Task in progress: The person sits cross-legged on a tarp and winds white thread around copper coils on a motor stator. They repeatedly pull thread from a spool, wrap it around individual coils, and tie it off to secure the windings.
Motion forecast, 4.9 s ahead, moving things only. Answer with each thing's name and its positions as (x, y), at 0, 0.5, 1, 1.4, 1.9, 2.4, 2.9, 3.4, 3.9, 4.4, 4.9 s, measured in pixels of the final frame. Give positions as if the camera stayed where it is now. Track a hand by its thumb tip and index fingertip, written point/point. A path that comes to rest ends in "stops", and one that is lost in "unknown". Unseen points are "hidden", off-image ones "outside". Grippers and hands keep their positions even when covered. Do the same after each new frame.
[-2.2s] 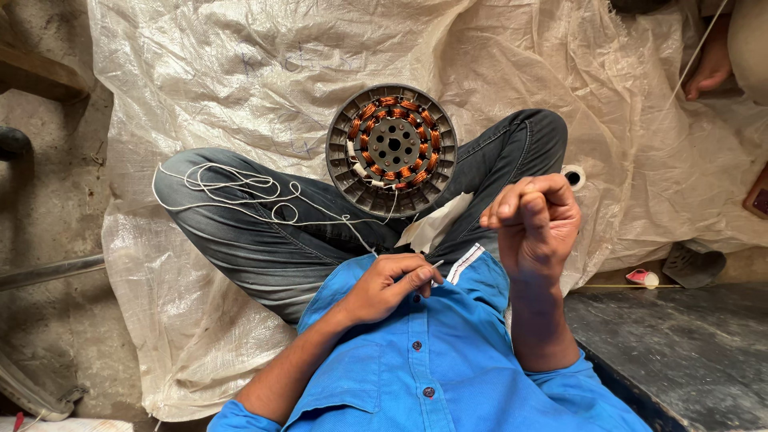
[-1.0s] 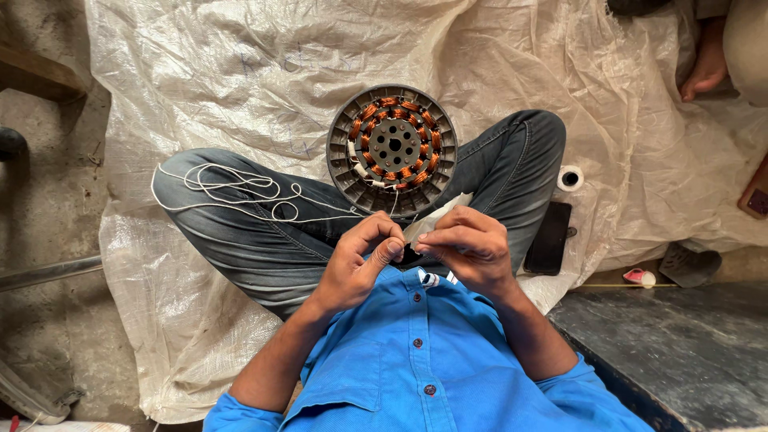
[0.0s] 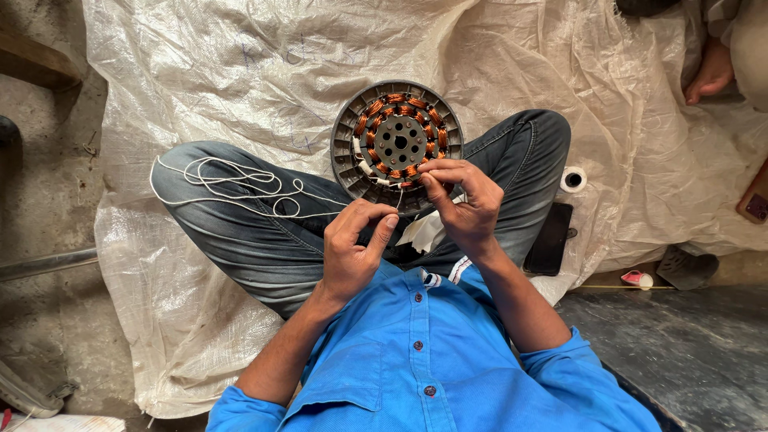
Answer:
white thread: (288, 202) (287, 202) (285, 200) (286, 201) (287, 203) (355, 221) (367, 215) (384, 196) (400, 193) (408, 194) (408, 194)
left hand: (395, 218)/(394, 212) (400, 206)/(393, 189) (401, 203)/(397, 186) (403, 206)/(410, 194) (402, 200)/(403, 191) (416, 249)/(416, 227) (401, 232)/(414, 227) (392, 210)/(393, 203) (395, 202)/(400, 201) (404, 207)/(398, 204) (404, 207)/(403, 203)
right hand: (424, 176)/(430, 176) (414, 157)/(419, 156) (408, 156)/(414, 153) (404, 161)/(410, 156) (402, 162)/(405, 153) (381, 294)/(376, 274) (455, 235)/(443, 229) (519, 196)/(511, 184) (410, 242)/(415, 233) (488, 224)/(509, 211) (414, 210)/(432, 198)

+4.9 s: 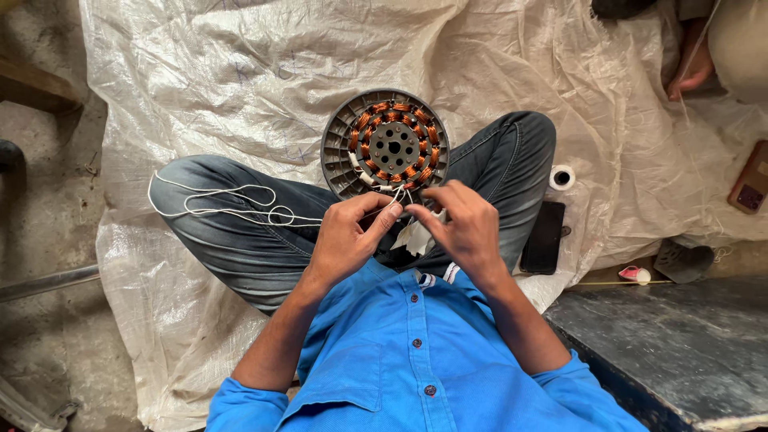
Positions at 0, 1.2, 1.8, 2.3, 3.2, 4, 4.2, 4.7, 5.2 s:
white thread: (402, 196) (457, 260) (473, 275) (458, 279) (456, 281) (452, 279) (449, 273) (448, 274) (453, 292)
left hand: (398, 208)/(398, 204) (397, 212)/(395, 208) (398, 214)/(400, 213) (389, 214)/(401, 215) (365, 146)/(365, 130) (396, 203)/(391, 187) (395, 203)/(392, 186) (396, 204)/(401, 184) (395, 203)/(403, 184)
right hand: (409, 211)/(426, 200) (485, 217)/(503, 206) (486, 263)/(496, 246) (433, 252)/(439, 242) (414, 212)/(415, 204) (408, 187)/(404, 178) (397, 177)/(399, 168) (395, 162)/(401, 154) (406, 213)/(411, 205)

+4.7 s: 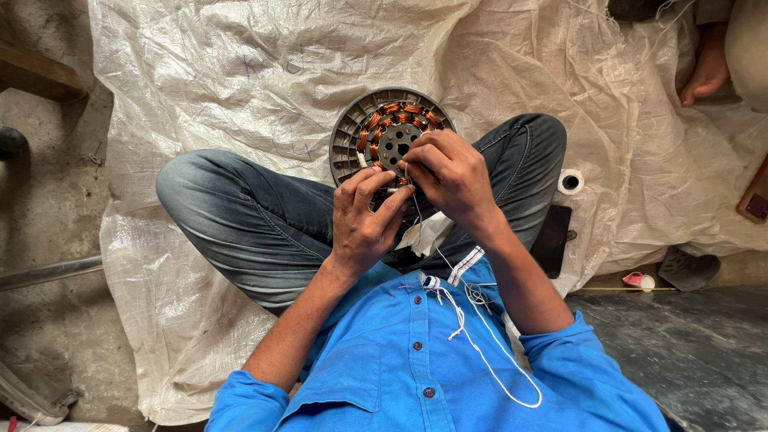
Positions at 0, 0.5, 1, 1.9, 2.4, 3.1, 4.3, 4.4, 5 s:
white thread: (456, 278) (461, 297) (447, 305) (449, 291) (447, 300) (433, 292) (477, 265) (487, 290) (489, 283)
left hand: (404, 207)/(410, 187) (403, 206)/(412, 187) (406, 205)/(411, 188) (403, 193)/(402, 185) (403, 241)/(416, 229) (408, 243)/(416, 229) (414, 306)/(404, 286) (402, 281)/(397, 251) (399, 265)/(412, 257)
right hand: (404, 165)/(411, 156) (414, 216)/(420, 208) (422, 231)/(439, 208) (426, 234)/(419, 237) (424, 279)/(416, 274) (418, 293)/(408, 278) (459, 235)/(460, 222) (438, 249)/(433, 239) (550, 224)/(562, 200)

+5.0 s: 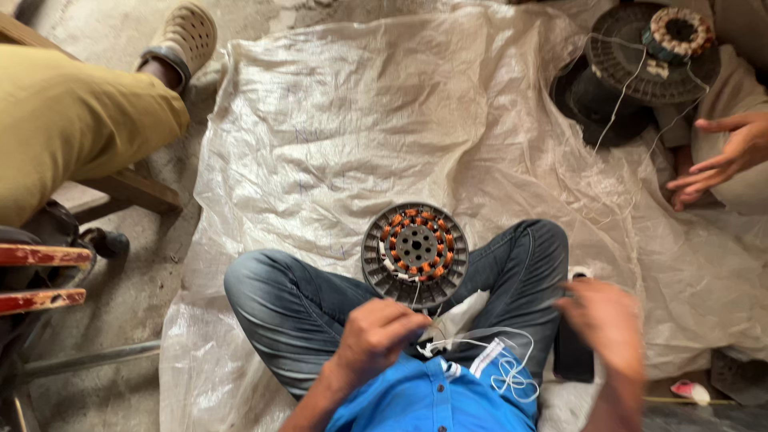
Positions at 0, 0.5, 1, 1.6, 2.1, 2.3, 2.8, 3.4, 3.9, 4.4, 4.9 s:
white thread: (498, 354) (483, 378) (435, 316) (430, 318) (430, 316) (430, 306) (416, 315) (418, 317) (467, 328) (483, 362) (398, 327)
left hand: (413, 331)/(423, 321) (435, 335)/(433, 323) (419, 316)/(415, 327) (422, 312)/(421, 319) (420, 317)/(420, 324) (419, 318)/(418, 323) (407, 308)/(400, 310) (407, 306)/(400, 306) (414, 292)/(415, 280) (418, 305)/(418, 298) (430, 349)/(431, 338)
right hand: (552, 301)/(557, 279) (435, 337)/(431, 315) (442, 315)/(438, 309) (447, 314)/(451, 309) (442, 310)/(448, 304) (447, 290)/(453, 286) (426, 265)/(431, 262) (423, 258)/(425, 254) (416, 261)/(417, 252) (416, 267)/(418, 252) (397, 386)/(388, 367)

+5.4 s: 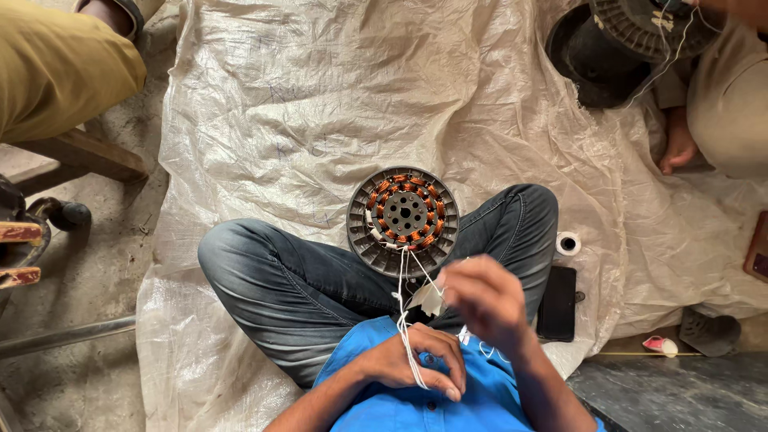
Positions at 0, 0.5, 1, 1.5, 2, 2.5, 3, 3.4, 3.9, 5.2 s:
white thread: (403, 318) (390, 277) (377, 287) (345, 292) (337, 290) (393, 230) (394, 228) (380, 215) (377, 215) (388, 223)
left hand: (449, 397)/(450, 386) (410, 297)/(422, 297) (289, 395)/(302, 407) unknown
right hand: (437, 305)/(435, 292) (526, 278)/(520, 267) (626, 249)/(612, 237) (677, 239)/(683, 235) (392, 277)/(387, 263) (409, 277)/(400, 263) (420, 266)/(418, 257) (412, 262)/(415, 256) (407, 224)/(406, 217) (465, 258)/(467, 255)

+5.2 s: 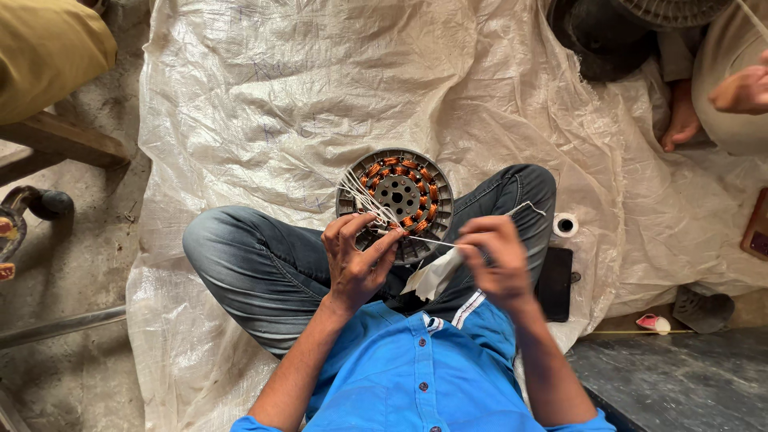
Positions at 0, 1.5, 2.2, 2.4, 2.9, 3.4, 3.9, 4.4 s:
white thread: (382, 212) (384, 215) (399, 231) (409, 245) (420, 265) (419, 259) (432, 271) (425, 279)
right hand: (462, 248)/(464, 245) (410, 263)/(423, 248) (416, 270)/(431, 249) (412, 263)/(420, 259) (436, 277)/(447, 254) (418, 260)/(425, 258) (461, 306)/(464, 300) (469, 330)/(468, 330)

